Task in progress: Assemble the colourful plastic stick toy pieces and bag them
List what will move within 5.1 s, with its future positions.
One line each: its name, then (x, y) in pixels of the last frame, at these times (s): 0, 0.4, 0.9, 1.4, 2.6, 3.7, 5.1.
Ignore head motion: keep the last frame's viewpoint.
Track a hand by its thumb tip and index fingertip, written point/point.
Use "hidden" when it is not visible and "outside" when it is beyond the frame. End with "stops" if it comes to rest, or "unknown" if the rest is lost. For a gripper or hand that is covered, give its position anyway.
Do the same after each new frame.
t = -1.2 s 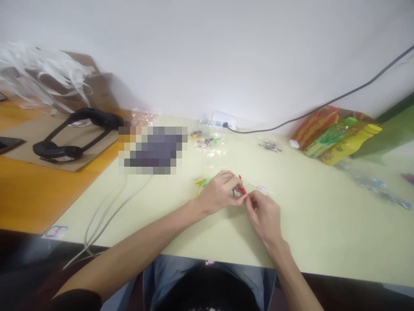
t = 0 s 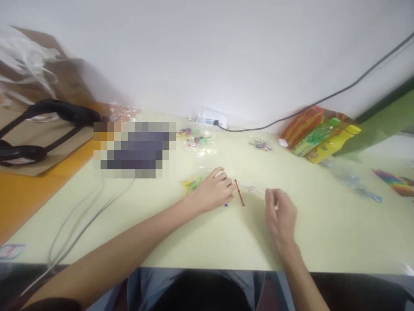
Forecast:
white plastic arrow stick: (253, 189) (253, 189) (244, 196) (240, 202) (245, 213) (252, 193) (249, 195)
white round suction cup: (252, 190) (252, 190) (244, 194) (239, 201) hidden hidden (241, 190)
left hand: (233, 194)/(231, 193) (234, 194)/(238, 190) (230, 188)/(233, 179) (229, 186)/(234, 177) (241, 204)/(241, 205) (240, 191)/(239, 189) (184, 176)/(184, 179)
right hand: (266, 192)/(264, 200) (261, 192)/(261, 196) (254, 202)/(252, 206) (247, 210)/(246, 215) (250, 211)/(240, 212) (254, 201)/(257, 211) (194, 186)/(188, 188)

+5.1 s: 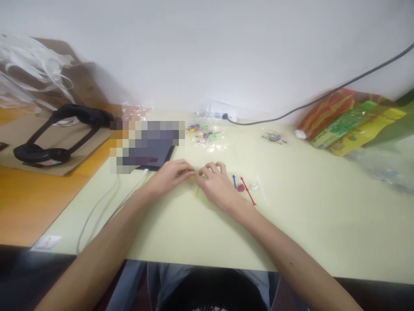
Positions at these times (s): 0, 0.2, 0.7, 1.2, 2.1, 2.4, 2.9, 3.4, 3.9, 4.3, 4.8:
yellow plastic arrow stick: (197, 190) (195, 190) (205, 165) (217, 167) (209, 180) (206, 182) (205, 193) (198, 182) (195, 188) stops
yellow round suction cup: (193, 176) (190, 172) (195, 159) (209, 162) (210, 176) (208, 175) (210, 183) (197, 174) (196, 180) stops
green round suction cup: (211, 182) (211, 182) (211, 182) (211, 182) (211, 182) (211, 182) (211, 182) (211, 182) (212, 182) (211, 175) (211, 173)
left hand: (194, 172)/(194, 175) (192, 167)/(194, 168) (191, 157)/(194, 157) (215, 172)/(213, 164) (211, 178)/(213, 172) (208, 175)/(211, 172) (209, 185)/(211, 182) (198, 177)/(200, 173) (194, 185)/(202, 179) (201, 174)/(206, 164) (202, 170)/(205, 163)
right hand: (205, 182)/(199, 184) (202, 182)/(198, 187) (214, 169)/(210, 172) (218, 169)/(218, 169) (215, 174)/(213, 177) (214, 176)/(212, 180) (212, 179)/(213, 185) (213, 178)/(210, 175) (212, 184)/(209, 182) (211, 178)/(209, 172) (211, 175)/(210, 171)

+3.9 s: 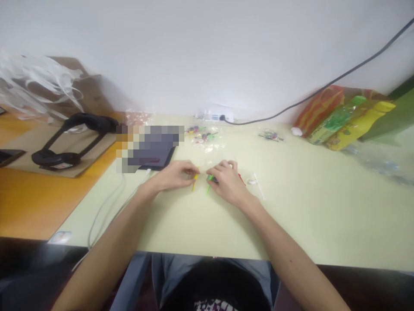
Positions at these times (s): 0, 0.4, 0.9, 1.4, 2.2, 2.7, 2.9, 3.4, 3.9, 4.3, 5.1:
green plastic arrow stick: (209, 188) (209, 188) (209, 188) (209, 188) (209, 188) (209, 188) (209, 188) (207, 190) (204, 191) (197, 181) (203, 164)
green round suction cup: (210, 178) (209, 171) (209, 169) (212, 165) (208, 169) (202, 165) (192, 156) (193, 158) (195, 158) (189, 151) (186, 144)
left hand: (193, 181)/(201, 176) (199, 171)/(204, 161) (199, 166)/(203, 161) (196, 182)/(199, 176) (202, 173)/(205, 164) (199, 168)/(201, 162) (192, 160)/(195, 153) (195, 163)/(199, 157) (197, 162)/(199, 158) (191, 155)/(190, 150) (186, 152)/(184, 145)
right hand: (210, 180)/(207, 179) (208, 174)/(206, 168) (208, 171)/(207, 167) (211, 168)/(211, 165) (208, 172)/(205, 167) (206, 173)/(205, 169) (211, 173)/(210, 176) (211, 182)/(209, 186) (208, 181)/(206, 188) (205, 174)/(202, 176) (198, 170)/(204, 169)

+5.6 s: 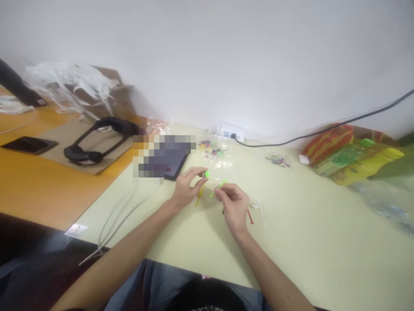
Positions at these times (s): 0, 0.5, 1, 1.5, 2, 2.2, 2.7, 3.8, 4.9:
green plastic arrow stick: (216, 189) (215, 189) (221, 193) (221, 195) (219, 197) (219, 198) (221, 202) (223, 201) (218, 200)
green round suction cup: (208, 174) (207, 175) (221, 181) (221, 188) (220, 188) (219, 188) (221, 191) (221, 189) (216, 188)
left hand: (206, 179)/(208, 171) (206, 179)/(207, 172) (216, 184)/(223, 178) (215, 189)/(222, 184) (216, 189)/(222, 186) (216, 190)/(221, 187) (219, 191)/(222, 187) (218, 192)/(222, 187) (216, 189)/(217, 182)
right hand: (216, 189)/(219, 191) (217, 186)/(218, 187) (224, 187)/(224, 185) (223, 189)/(225, 190) (223, 192)/(224, 192) (222, 193)/(224, 192) (224, 193)/(227, 195) (224, 192)/(227, 196) (223, 194)/(217, 186)

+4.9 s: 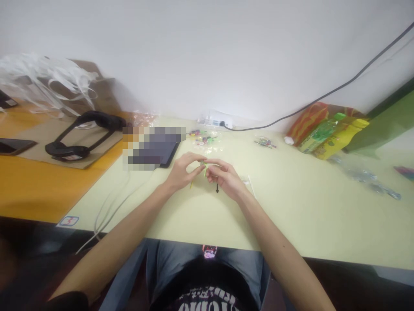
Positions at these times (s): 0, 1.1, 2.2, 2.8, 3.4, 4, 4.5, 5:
green plastic arrow stick: (206, 172) (205, 167) (200, 180) (198, 186) stops
green round suction cup: (204, 165) (203, 161) (202, 175) hidden hidden hidden hidden (203, 174)
black plastic arrow stick: (217, 187) (217, 187) (217, 187) (217, 187) (219, 182) (221, 170) (225, 166) (222, 166)
black round suction cup: hidden (214, 178) (214, 178) (212, 179) (209, 170) (204, 164) (217, 157) (217, 167)
left hand: (205, 166)/(206, 161) (202, 164)/(204, 160) (199, 181)/(204, 177) (211, 180)/(211, 180) (206, 173)/(208, 174) (203, 168)/(203, 168) (216, 162)/(221, 157) (215, 171)/(219, 165)
right hand: (210, 167)/(205, 163) (219, 159)/(214, 158) (215, 180)/(213, 179) (214, 181)/(213, 181) (219, 179)/(218, 184) (223, 170)/(220, 173) (222, 166)/(225, 167) (220, 168)/(221, 168)

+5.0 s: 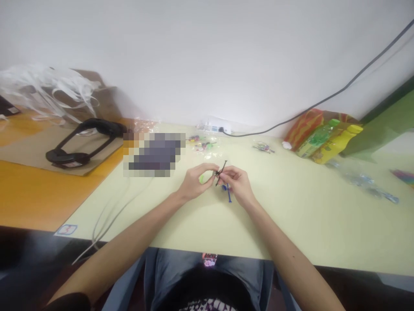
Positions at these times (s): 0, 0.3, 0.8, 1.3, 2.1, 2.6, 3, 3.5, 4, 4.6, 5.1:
black plastic arrow stick: (221, 173) (222, 174) (223, 176) (222, 177) (222, 178) (221, 180) (216, 173) (207, 184) (205, 190) stops
black round suction cup: (217, 174) (218, 175) (219, 176) (219, 176) (219, 177) (219, 179) (214, 173) (206, 182) (205, 184) hidden hidden
blue round suction cup: (224, 187) (224, 187) (224, 187) (224, 187) (224, 187) (224, 187) (224, 187) (225, 186) (220, 188) (217, 183) (212, 174)
left hand: (215, 177)/(219, 171) (216, 178)/(220, 172) (217, 181)/(218, 174) (218, 180)/(219, 174) (219, 180)/(219, 175) (219, 182)/(219, 177) (213, 178)/(216, 173) (207, 187)/(210, 183) (209, 189)/(215, 179) (216, 187)/(218, 182) (211, 178)/(213, 173)
right hand: (220, 174)/(221, 174) (220, 173)/(222, 175) (221, 177)/(222, 178) (220, 177)/(224, 179) (219, 178)/(226, 180) (219, 181)/(226, 180) (232, 167)/(234, 172) (220, 189)/(224, 187) (222, 187)/(222, 190) (218, 179)/(219, 183) (226, 187)/(229, 189)

